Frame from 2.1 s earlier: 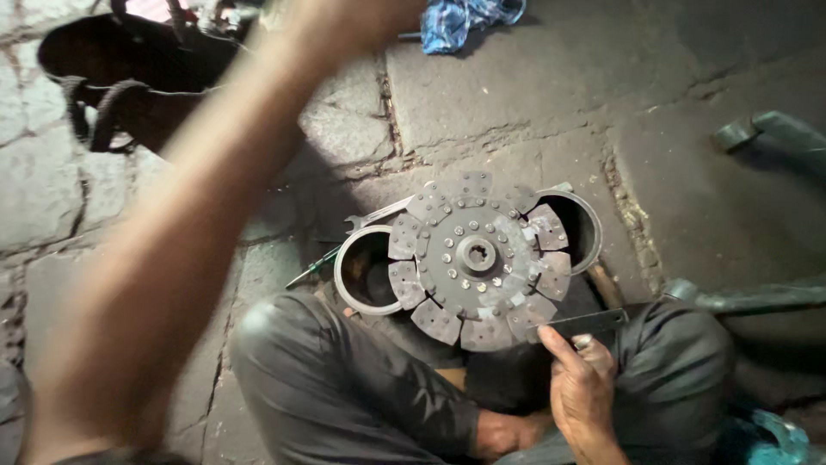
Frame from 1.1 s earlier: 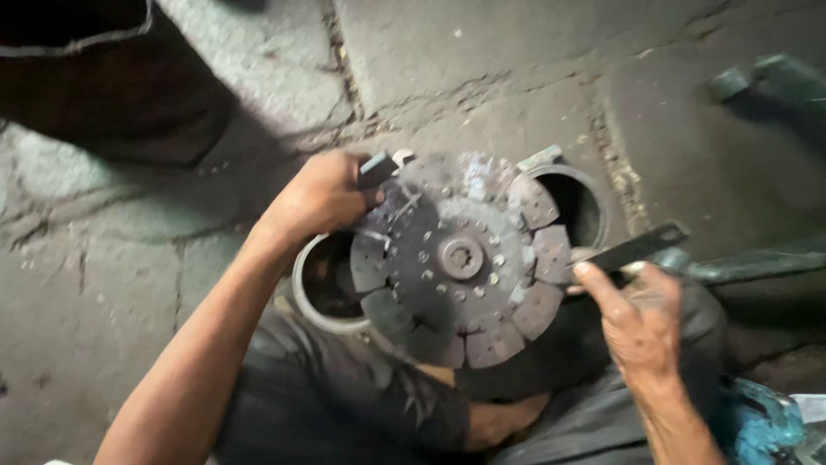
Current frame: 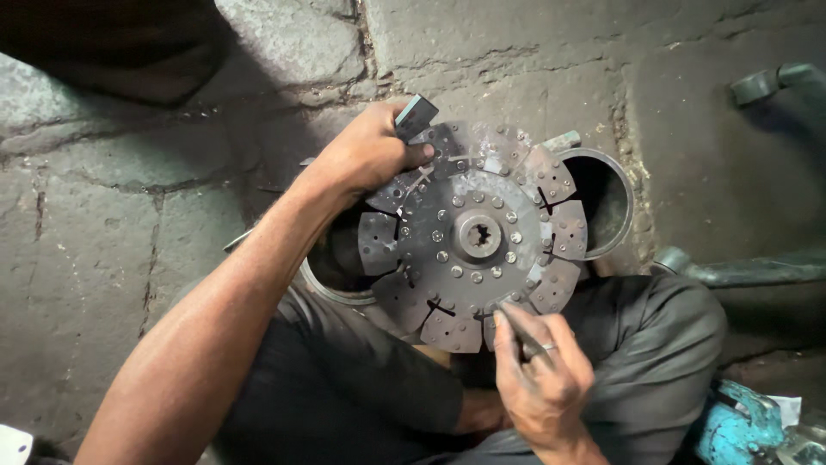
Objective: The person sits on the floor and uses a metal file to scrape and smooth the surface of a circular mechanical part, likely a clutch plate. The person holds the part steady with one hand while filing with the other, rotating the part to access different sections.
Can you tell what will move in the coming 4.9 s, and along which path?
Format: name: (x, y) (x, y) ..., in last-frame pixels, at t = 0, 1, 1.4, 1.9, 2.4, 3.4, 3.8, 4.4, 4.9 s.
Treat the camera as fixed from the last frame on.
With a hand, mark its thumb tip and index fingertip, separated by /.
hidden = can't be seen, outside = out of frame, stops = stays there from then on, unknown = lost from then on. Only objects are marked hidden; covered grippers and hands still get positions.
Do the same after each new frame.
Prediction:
round segmented clutch plate: (475, 236) (470, 239) (479, 243) (482, 236) (482, 240) (479, 237) (486, 243) (494, 242) (486, 244)
flat metal file blade: (527, 336) (547, 305) (554, 325) (557, 290) (568, 297) (569, 260) (594, 270) (592, 282) (590, 288)
dark teal smartphone: (413, 119) (404, 122) (416, 125) (423, 114) (429, 118) (421, 116) (435, 118) (446, 115) (436, 120)
left hand: (432, 154)/(431, 144) (429, 156)/(430, 146) (434, 161)/(437, 152) (440, 159)/(436, 149) (435, 159)/(440, 140) (438, 153)/(440, 132) (441, 157)/(447, 126) stops
right hand: (508, 311)/(517, 312) (500, 309)/(508, 305) (538, 298)/(512, 280) (544, 302)/(525, 282) (534, 290)/(516, 272) (555, 266)/(534, 249) (558, 259)/(540, 243) (554, 275)/(532, 258) (558, 279)/(536, 260)

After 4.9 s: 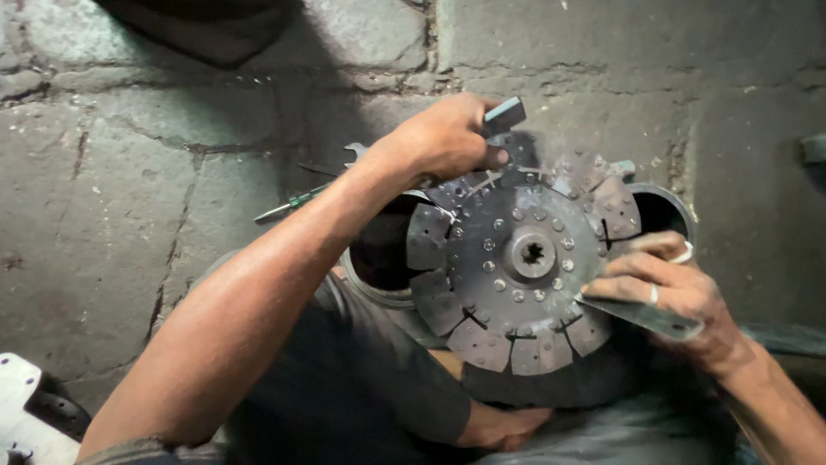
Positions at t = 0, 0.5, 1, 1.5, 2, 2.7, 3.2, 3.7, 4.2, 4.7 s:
flat metal file blade: (639, 314) (627, 294) (625, 277) (639, 285) (639, 305) (604, 305) (609, 313) (614, 334) (608, 346) (590, 325)
left hand: (503, 159)/(512, 128) (504, 160)/(512, 131) (505, 160)/(515, 122) (502, 162)/(509, 128) (497, 163)/(512, 117) (495, 157)/(505, 125) (496, 157)/(500, 126) (496, 158)/(502, 134) (499, 155)/(498, 136) (504, 156)/(496, 150)
right hand: (604, 300)/(585, 277) (608, 292)/(590, 275) (614, 292)/(588, 265) (608, 286)/(591, 264) (598, 296)/(579, 274) (584, 303)/(568, 291) (582, 302)/(565, 292) (572, 313)/(557, 296) (578, 315)/(559, 302) (576, 322)/(554, 304)

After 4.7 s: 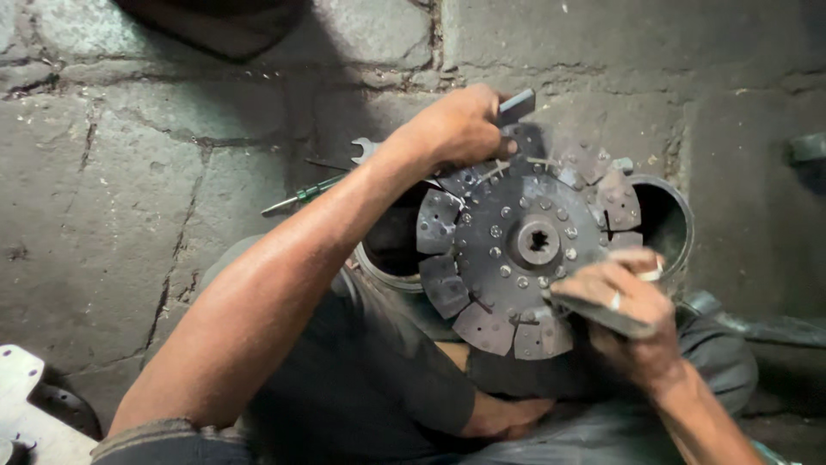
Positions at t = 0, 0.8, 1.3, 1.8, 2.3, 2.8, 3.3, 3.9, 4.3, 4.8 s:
flat metal file blade: (599, 314) (590, 309) (594, 321) (596, 337) (587, 348) (581, 345) (575, 330) (572, 322) (568, 316) (563, 313)
dark teal smartphone: (515, 107) (516, 108) (526, 115) (530, 120) (526, 124) (524, 122) (523, 117) (522, 115) (520, 107) (523, 108)
right hand: (585, 311)/(564, 294) (580, 312)/(561, 299) (575, 316)/(558, 303) (573, 315)/(557, 300) (568, 316)/(553, 304) (562, 317)/(549, 302) (557, 313)/(544, 299) (555, 309)/(548, 300) (552, 308)/(545, 297) (549, 316)/(538, 301)

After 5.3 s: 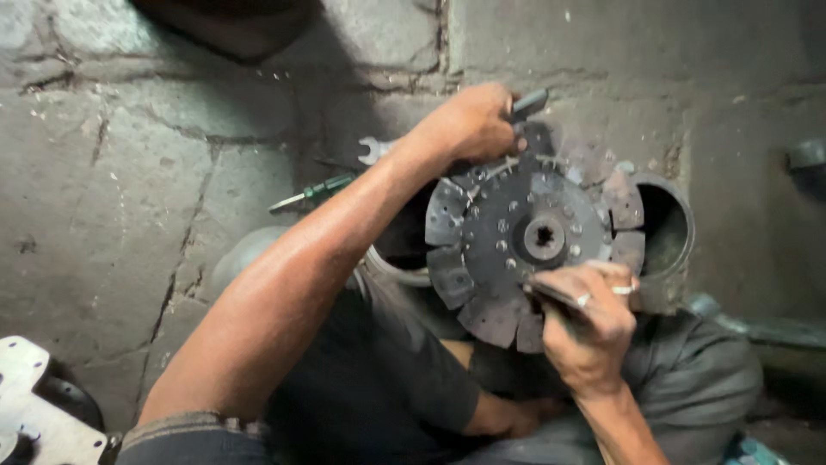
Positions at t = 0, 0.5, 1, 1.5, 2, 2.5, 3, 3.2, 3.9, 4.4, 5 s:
flat metal file blade: (560, 300) (558, 309) (554, 325) (547, 325) (546, 328) (540, 319) (544, 310) (555, 277) (566, 296) (745, 332) hidden
dark teal smartphone: (527, 106) (530, 107) (524, 115) (527, 117) (530, 119) (523, 113) (525, 107) (523, 100) (518, 98) (512, 114) (494, 125)
left hand: (520, 152)/(509, 146) (521, 151)/(514, 136) (515, 150)/(518, 133) (517, 148)/(506, 137) (519, 153)/(509, 147) (518, 149)/(514, 140) (519, 146)/(506, 135) (518, 147)/(509, 138) (513, 142)/(505, 132) (518, 150)/(518, 130) (516, 154)/(509, 146)
right hand: (553, 310)/(541, 300) (543, 310)/(534, 294) (537, 310)/(532, 294) (535, 303)/(531, 292) (528, 302)/(525, 293) (525, 297)/(522, 285) (528, 294)/(525, 287) (526, 291)/(527, 280) (551, 298)/(548, 287) (716, 335)/(717, 328) (643, 360)/(623, 347)

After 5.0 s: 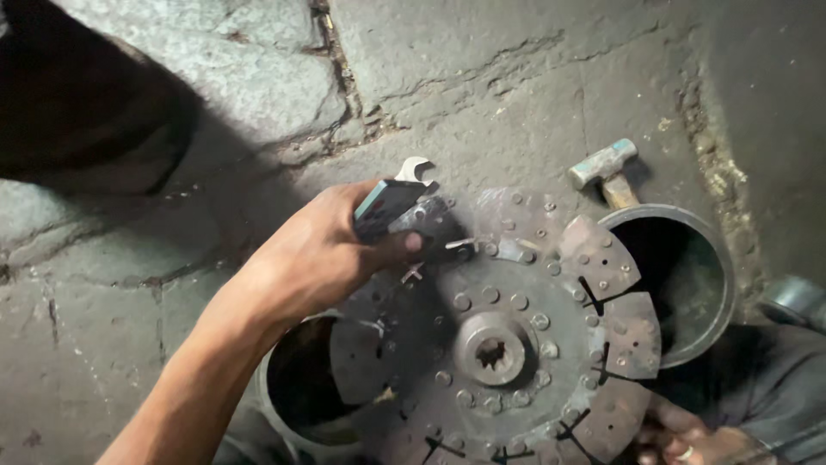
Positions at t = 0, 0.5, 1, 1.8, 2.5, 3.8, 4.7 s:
round segmented clutch plate: (493, 346) (495, 348) (486, 350) (496, 379) (503, 355) (479, 337) (487, 334)
dark teal smartphone: (385, 208) (370, 220) (375, 206) (344, 241) (341, 244) (350, 188) (358, 182)
left hand: (423, 247)/(423, 223) (419, 248)/(402, 241) (411, 246)/(404, 226) (387, 284)/(385, 259) (392, 277)/(380, 260) (403, 228)/(394, 206) (401, 223)/(392, 204)
right hand: (723, 444)/(687, 427) (707, 428)/(677, 403) outside/(684, 430) outside outside outside/(594, 460) outside/(609, 459)

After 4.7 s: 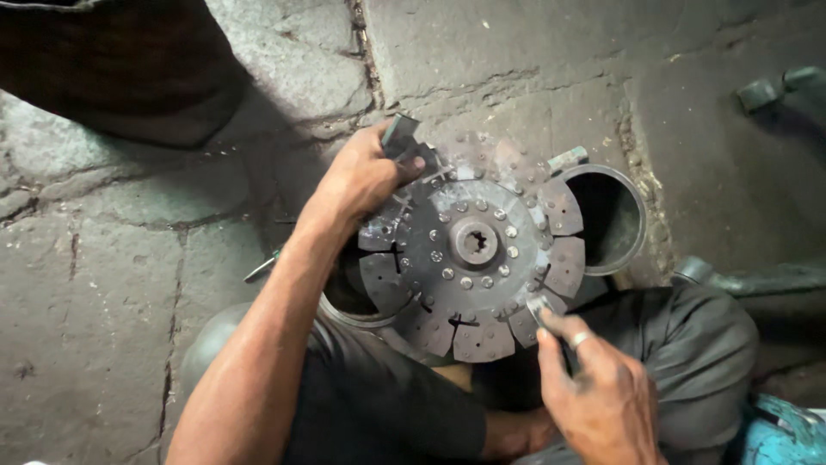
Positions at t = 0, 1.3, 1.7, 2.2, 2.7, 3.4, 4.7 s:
round segmented clutch plate: (472, 244) (469, 244) (466, 244) (464, 244) (514, 240) (501, 240) (497, 244)
flat metal file blade: (555, 338) (577, 341) (573, 338) (596, 340) (673, 272) (635, 351) (560, 331)
dark teal smartphone: (398, 136) (394, 136) (390, 139) (385, 137) (405, 172) (417, 135) (430, 139)
left hand: (422, 164)/(416, 154) (421, 166)/(412, 158) (421, 167)/(414, 158) (415, 164)/(406, 157) (420, 200)/(415, 170) (447, 160)/(415, 120) (439, 167)/(435, 146)
right hand: (541, 333)/(547, 309) (560, 342)/(567, 314) (560, 339)/(564, 312) (576, 335)/(578, 353) (630, 276)/(627, 278) (681, 364)/(624, 326) (547, 308)/(554, 292)

